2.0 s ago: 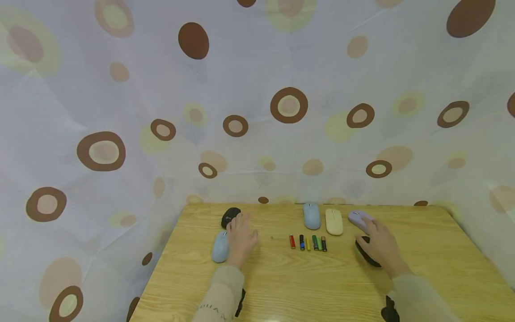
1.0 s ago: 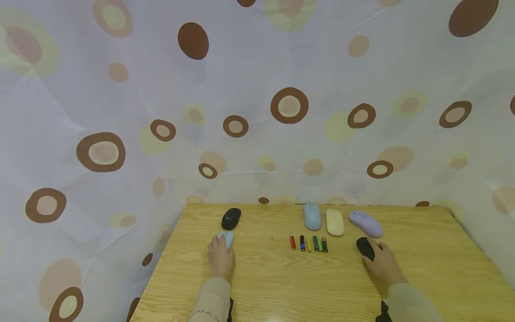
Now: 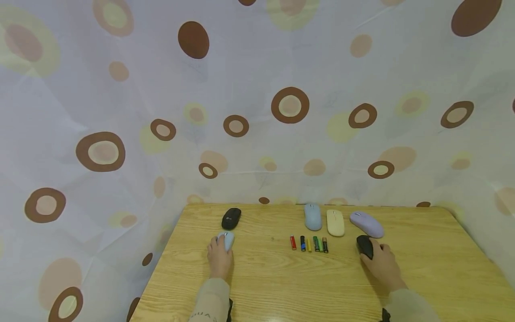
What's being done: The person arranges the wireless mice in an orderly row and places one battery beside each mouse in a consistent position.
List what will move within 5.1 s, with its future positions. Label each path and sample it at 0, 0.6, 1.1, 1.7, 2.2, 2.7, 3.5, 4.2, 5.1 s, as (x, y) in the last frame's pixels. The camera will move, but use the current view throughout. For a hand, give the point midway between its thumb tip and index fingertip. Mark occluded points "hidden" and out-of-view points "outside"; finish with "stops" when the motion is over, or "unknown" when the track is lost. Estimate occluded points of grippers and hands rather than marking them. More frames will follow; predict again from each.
black wireless mouse with white logo: (366, 249) (359, 257) (359, 263) (359, 264) (359, 263) (363, 269) stops
right hand: (368, 243) (362, 254) (361, 260) (361, 260) (359, 255) (348, 227) (335, 225) (332, 223) (334, 230)

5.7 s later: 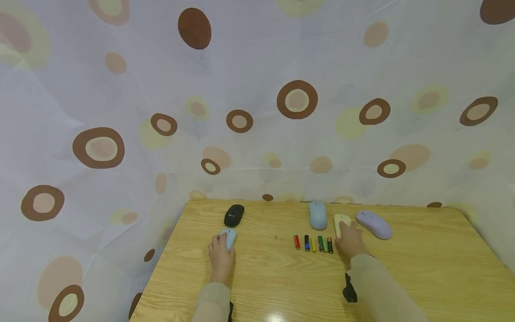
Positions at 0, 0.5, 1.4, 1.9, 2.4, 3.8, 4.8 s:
light blue wireless mouse: (229, 238) (229, 238) (229, 238) (229, 238) (229, 238) (229, 238) (240, 255)
cream wireless mouse: (343, 224) (344, 226) (322, 234) (309, 255) (305, 263) stops
left hand: (237, 237) (237, 237) (238, 237) (238, 237) (238, 238) (237, 237) (249, 253)
right hand: (342, 228) (343, 227) (323, 233) (311, 254) (307, 261) stops

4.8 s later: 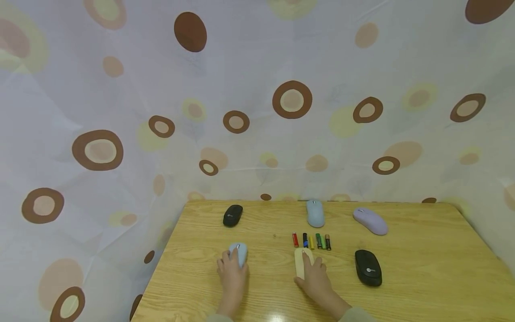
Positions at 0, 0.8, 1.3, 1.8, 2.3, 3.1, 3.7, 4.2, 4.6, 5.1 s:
black wireless mouse: (233, 216) (233, 216) (233, 216) (233, 216) (233, 216) (233, 214) (231, 217) (228, 222) (226, 224) (225, 225)
left hand: (248, 252) (251, 252) (251, 251) (251, 246) (244, 224) (247, 218) (243, 220) (238, 224) (236, 223) (234, 225)

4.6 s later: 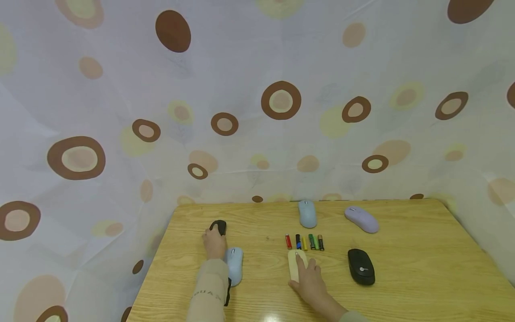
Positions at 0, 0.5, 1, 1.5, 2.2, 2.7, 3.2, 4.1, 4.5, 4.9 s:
black wireless mouse: (218, 228) (216, 230) (215, 240) (220, 270) (228, 294) (229, 298) stops
left hand: (228, 227) (226, 229) (226, 240) (230, 268) (239, 292) (239, 296) stops
right hand: (298, 264) (297, 264) (298, 264) (297, 263) (298, 263) (298, 263) (297, 263) (302, 248) (311, 222) (308, 214)

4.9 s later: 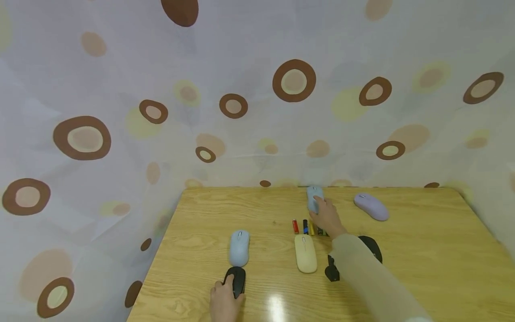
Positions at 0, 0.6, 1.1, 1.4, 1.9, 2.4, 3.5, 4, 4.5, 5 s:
light blue wireless mouse: (315, 199) (316, 199) (315, 199) (316, 199) (317, 200) (318, 202) (320, 205) (322, 198) (317, 215) (314, 245)
black and copper battery: (328, 230) (328, 230) (328, 230) (328, 230) (328, 230) (329, 232) (332, 233) (339, 232) stops
right hand: (316, 202) (316, 204) (315, 203) (317, 203) (319, 205) (319, 206) (323, 204) (326, 194) (320, 206) (316, 234)

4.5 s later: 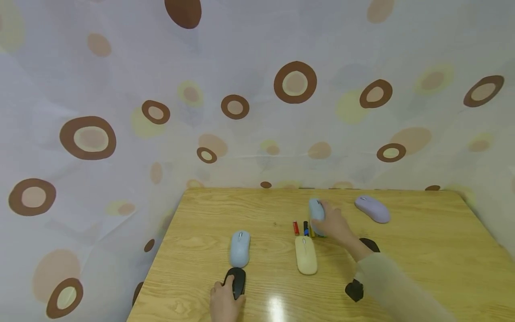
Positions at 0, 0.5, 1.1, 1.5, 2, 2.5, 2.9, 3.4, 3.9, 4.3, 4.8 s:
light blue wireless mouse: (318, 216) (315, 246) (311, 279) (311, 287) (310, 290) (310, 294) stops
right hand: (321, 207) (317, 235) (312, 267) (311, 275) (310, 280) (310, 285) (310, 288) (307, 288) (304, 289) (304, 288) (321, 253)

